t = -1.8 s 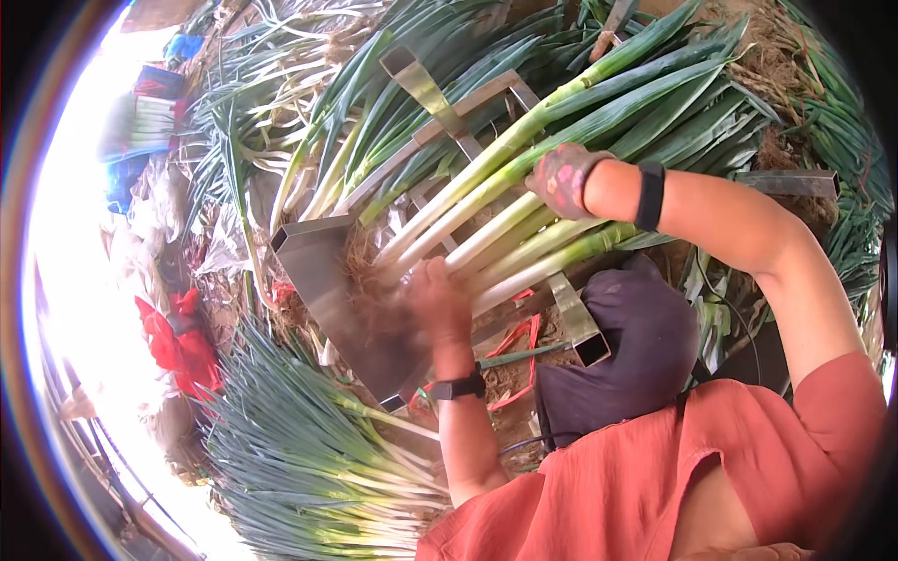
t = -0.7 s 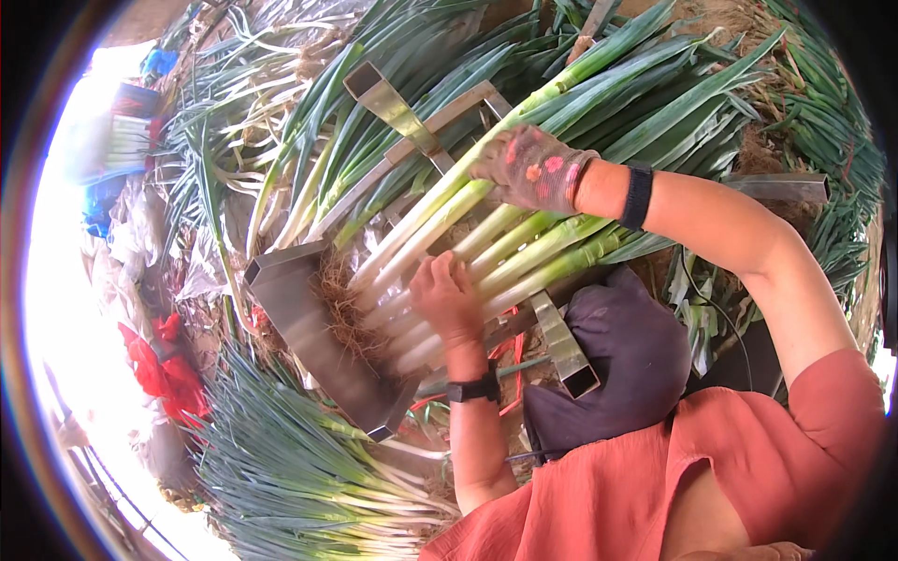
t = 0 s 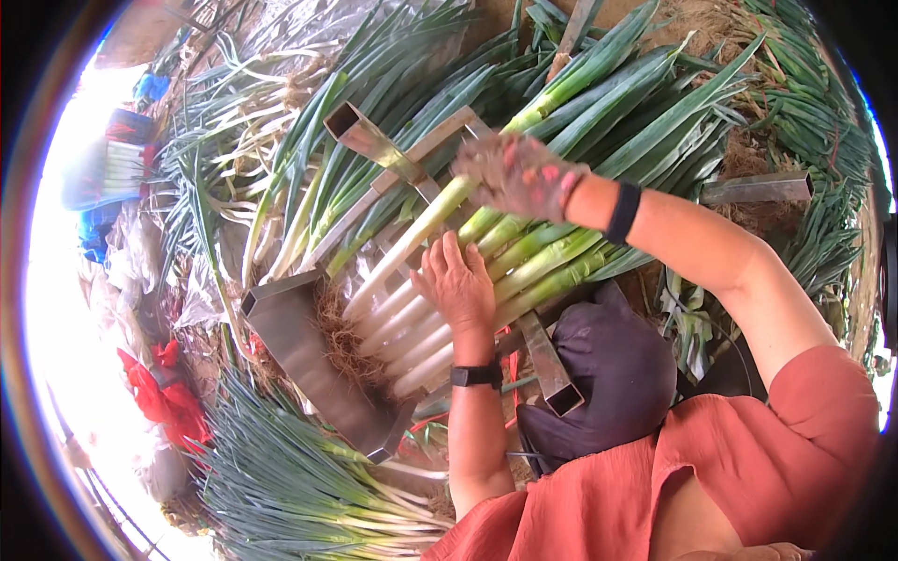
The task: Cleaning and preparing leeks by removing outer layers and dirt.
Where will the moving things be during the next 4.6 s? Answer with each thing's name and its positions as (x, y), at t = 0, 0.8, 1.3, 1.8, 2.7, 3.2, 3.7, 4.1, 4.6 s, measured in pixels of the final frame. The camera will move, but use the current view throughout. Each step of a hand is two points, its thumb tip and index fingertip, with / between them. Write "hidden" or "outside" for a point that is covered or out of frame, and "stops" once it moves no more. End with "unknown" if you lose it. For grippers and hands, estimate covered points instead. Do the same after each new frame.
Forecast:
long leek with pale green neck: (477, 171) (501, 192) (502, 190) (485, 186) (472, 179) (473, 178) (478, 166) stops
long leek with dark leaves: (491, 215) (491, 215) (491, 215) (491, 215) (481, 203) (482, 202) (484, 194) stops
leek with bright green neck: hidden hidden hidden (510, 261) (508, 264) (515, 264) (510, 269) (524, 254) (539, 246)
left hand: (471, 249)/(447, 234) (488, 217)/(464, 199) (435, 293)/(412, 274) (406, 287)/(400, 273) (397, 280)/(395, 268) (397, 282)/(395, 271) (402, 288)/(398, 271) (399, 289)/(397, 271) (488, 268)/(481, 257)
right hand: (470, 189)/(457, 165) (499, 193)/(505, 176) (496, 193)/(496, 172) (542, 255)/(533, 246) (540, 252)/(525, 245) (542, 256)/(523, 245) (515, 265)/(493, 252) (545, 250)/(533, 236) (581, 235)/(582, 186)

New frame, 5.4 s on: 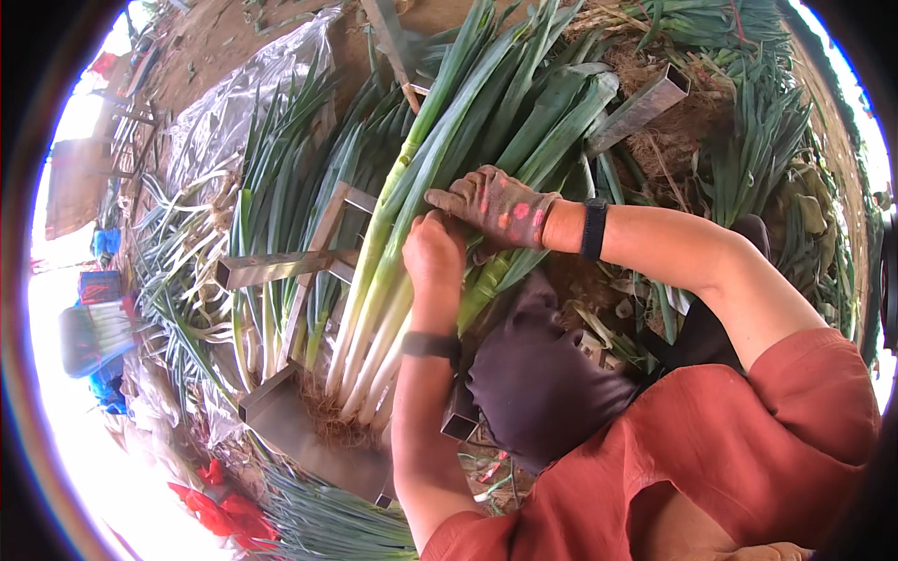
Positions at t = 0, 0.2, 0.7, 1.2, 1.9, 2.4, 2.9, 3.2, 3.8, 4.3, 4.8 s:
leek with bright green neck: (446, 252) (444, 256) (447, 246) (452, 245) (416, 257) (416, 274) (419, 286) (415, 292) (419, 290) (405, 293) (411, 295)
left hand: (451, 218)/(441, 221) (431, 218)/(431, 232) (441, 224)/(436, 218) (486, 280)/(494, 264) (403, 316)/(391, 300) (418, 318)/(402, 301) (417, 324)/(403, 308) (417, 323)/(401, 310) (412, 366)/(393, 360) (436, 337)/(411, 332) (429, 353)/(407, 352)
right hand: (481, 255)/(435, 192) (478, 249)/(446, 202) (479, 236)/(472, 216) (474, 250)/(462, 219) (447, 239)/(428, 211) (455, 237)/(446, 220) (463, 254)/(447, 223) (472, 262)/(440, 250) (469, 235)/(441, 241) (464, 226)/(429, 239) (460, 244)/(433, 260)

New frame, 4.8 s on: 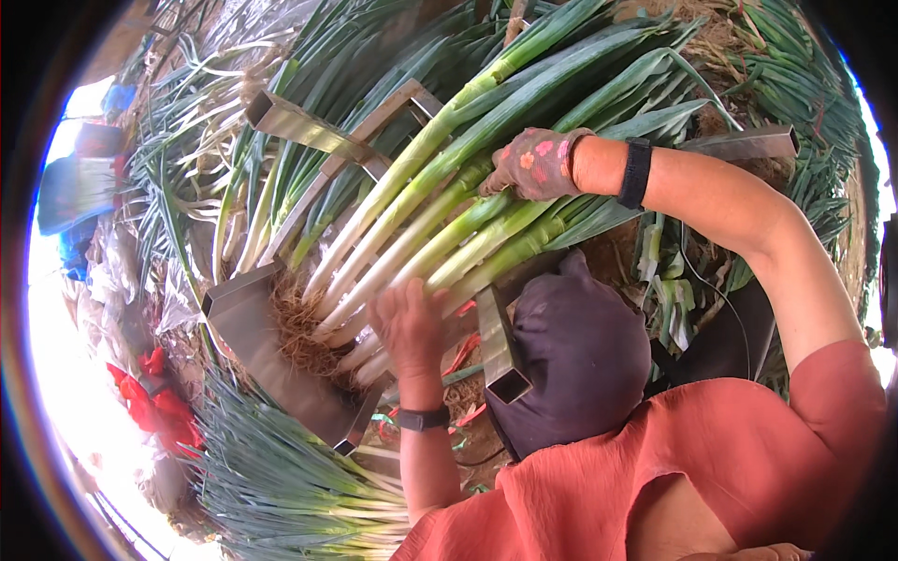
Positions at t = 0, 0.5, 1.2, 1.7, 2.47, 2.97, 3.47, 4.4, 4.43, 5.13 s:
long leek with pale green neck: (420, 151) (420, 151) (420, 151) (420, 151) (420, 151) (448, 146) (452, 160) (445, 161) (446, 161) (432, 163)
long leek with dark leaves: (429, 177) (429, 177) (429, 177) (432, 166) (447, 192) stops
leek with bright green neck: (480, 213) (479, 219) (461, 210) (468, 205) stops
left hand: (445, 290)/(421, 281) (414, 285)/(388, 272) (398, 316)/(361, 313) (374, 303)/(360, 291) (426, 235)/(403, 212) (428, 235)/(405, 214) (375, 281)/(348, 279) (369, 283)/(358, 273) (370, 279)/(359, 269) (356, 290)/(340, 276)
right hand: (526, 187)/(487, 193) (524, 195)/(483, 188) (473, 200)/(460, 168) (471, 199)/(466, 183) (454, 185)/(457, 168) (463, 145)/(439, 127) (451, 164)/(439, 141) (444, 163)/(434, 137) (445, 164)/(434, 137) (436, 163)/(430, 139)

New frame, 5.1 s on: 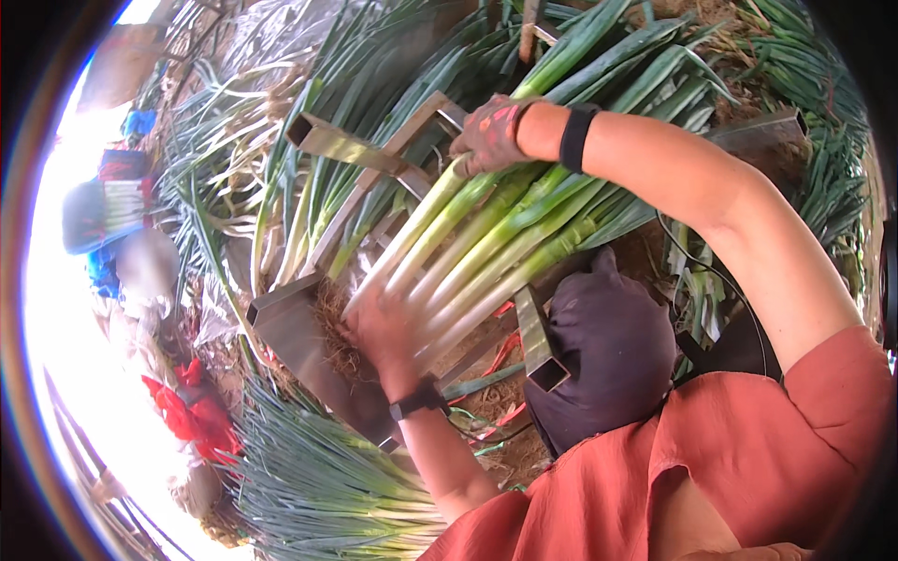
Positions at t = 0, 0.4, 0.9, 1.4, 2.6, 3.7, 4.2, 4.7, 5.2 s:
long leek with pale green neck: (463, 171) (472, 180) (475, 180) (521, 129) hidden hidden hidden hidden hidden
thick leek with fanned leaves: hidden hidden hidden hidden (763, 287) (839, 247) (844, 205) (794, 240) (789, 253)
left hand: (396, 295)/(380, 283) (423, 244)/(397, 234) (428, 244)/(404, 236) (429, 247)/(409, 238) (646, 207)/(634, 179) (855, 256)/(836, 228) (873, 197)/(854, 163) (792, 195)/(784, 190) (720, 332)/(708, 341)
right hand: (468, 172)/(460, 148) (471, 185)/(469, 156) (468, 191)/(463, 161) (529, 114)/(532, 105) (746, 309)/(743, 311) (810, 289)/(814, 265) (726, 344)/(725, 341) (762, 329)/(773, 313) (771, 306)/(780, 292)

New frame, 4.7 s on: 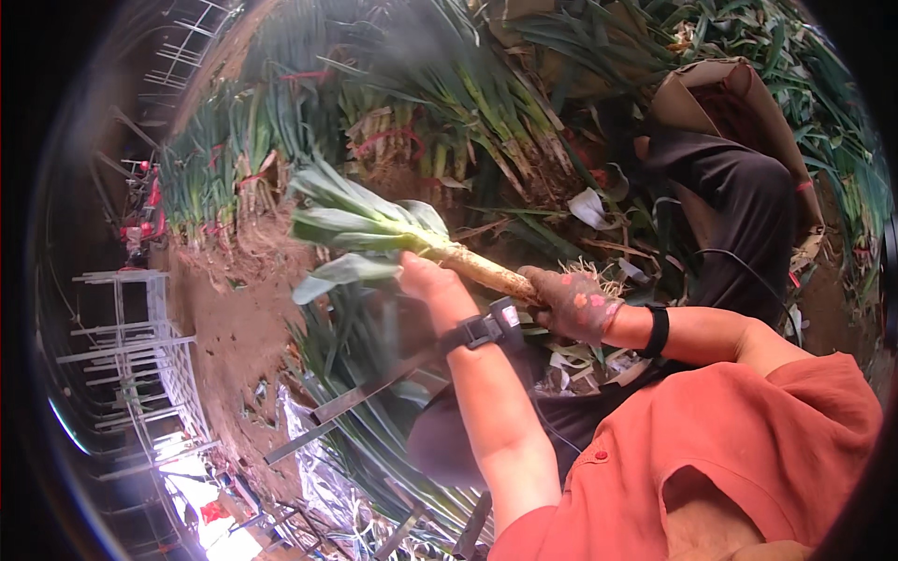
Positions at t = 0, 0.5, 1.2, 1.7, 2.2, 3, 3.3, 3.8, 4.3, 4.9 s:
thick leek with fanned leaves: (442, 250) (469, 222) (458, 246) (464, 222) (460, 256) (447, 283) (454, 274) (432, 288) (421, 251) (476, 259)
leek outer layer with green leaf: hidden hidden hidden hidden hidden hidden (580, 294) (641, 249) (639, 170) (639, 170)
left hand: (402, 244)/(406, 240) (575, 302)/(587, 309) (424, 240)/(448, 229) (548, 295)/(559, 294) (454, 257)/(484, 257) (461, 271)/(458, 281) (467, 261)/(464, 269) (440, 275)/(441, 281) (473, 249)/(474, 254) (453, 254)/(455, 245)
right hand: (538, 313)/(527, 280) (538, 241)/(526, 208) (534, 304)/(519, 290) (536, 260)/(537, 250) (537, 309)/(538, 287) (541, 317)/(533, 311) (567, 309)/(580, 323) (640, 248)/(662, 266) (535, 315)/(529, 287) (595, 315)/(593, 296)

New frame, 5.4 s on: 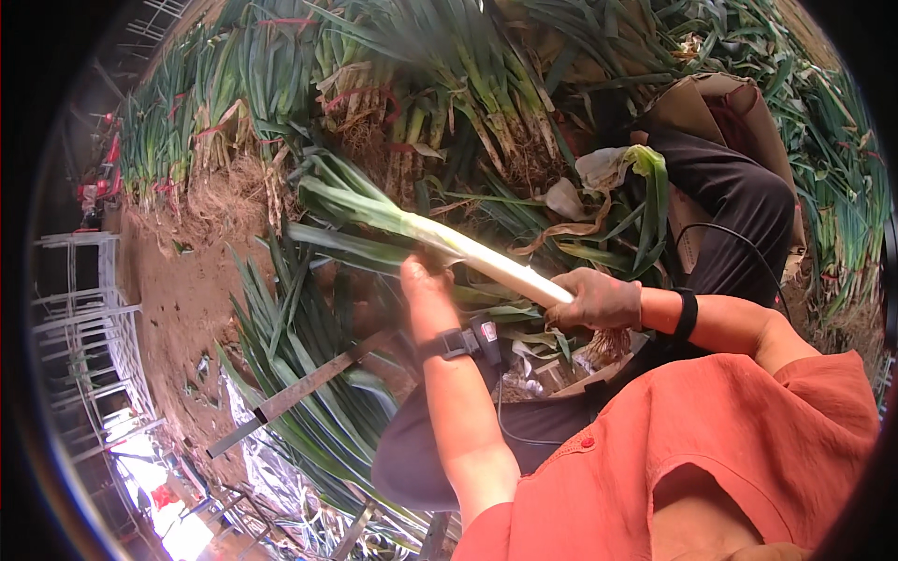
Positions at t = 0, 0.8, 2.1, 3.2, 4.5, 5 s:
thick leek with fanned leaves: (435, 236) (430, 213) (431, 213) (320, 307) (298, 364) (285, 319)
white leek skin strip: hidden (538, 264) (544, 254) (495, 215) hidden (458, 342)
left hand: (426, 243)/(430, 238) (372, 227)/(404, 215) (372, 203)/(370, 209) (244, 276)/(251, 271) (201, 361)/(209, 333) (186, 339)/(201, 279)
right hand: (552, 321)/(554, 320) (553, 280)/(547, 305) (537, 296)/(543, 309) (465, 225)/(461, 250) (548, 340)/(548, 344) (454, 204)/(442, 191)

